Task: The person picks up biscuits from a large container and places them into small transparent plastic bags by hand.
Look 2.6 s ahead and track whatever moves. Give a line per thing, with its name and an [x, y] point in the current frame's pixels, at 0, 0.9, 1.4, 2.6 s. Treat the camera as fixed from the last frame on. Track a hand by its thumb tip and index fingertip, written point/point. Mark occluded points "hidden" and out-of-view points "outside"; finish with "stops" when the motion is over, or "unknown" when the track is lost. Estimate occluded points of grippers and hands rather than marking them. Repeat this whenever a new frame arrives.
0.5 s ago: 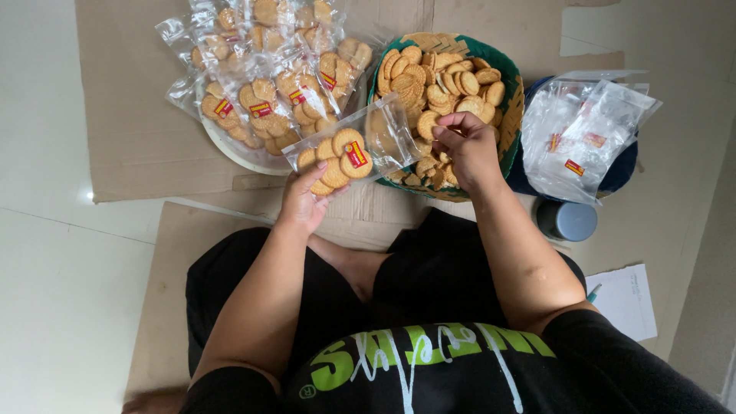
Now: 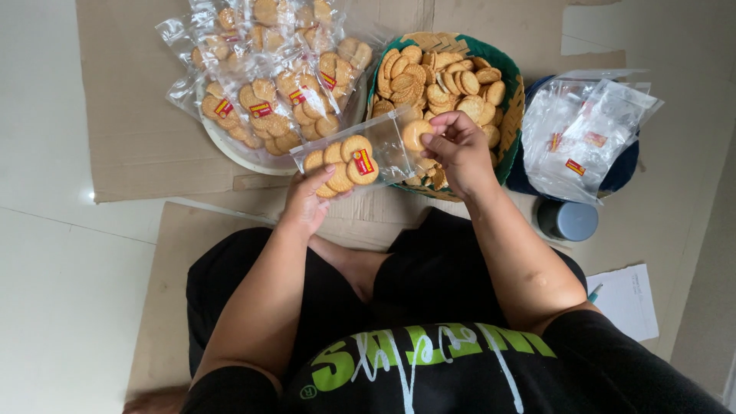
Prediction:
clear plastic bag of biscuits with red label: [354, 155] [355, 159] [355, 160] [364, 172]
round golden biscuit: [417, 136] [408, 157] [409, 159] [401, 180]
right hand: [423, 136]/[434, 122] [415, 159]/[423, 147] [416, 159]/[418, 144] [421, 178]/[411, 171]

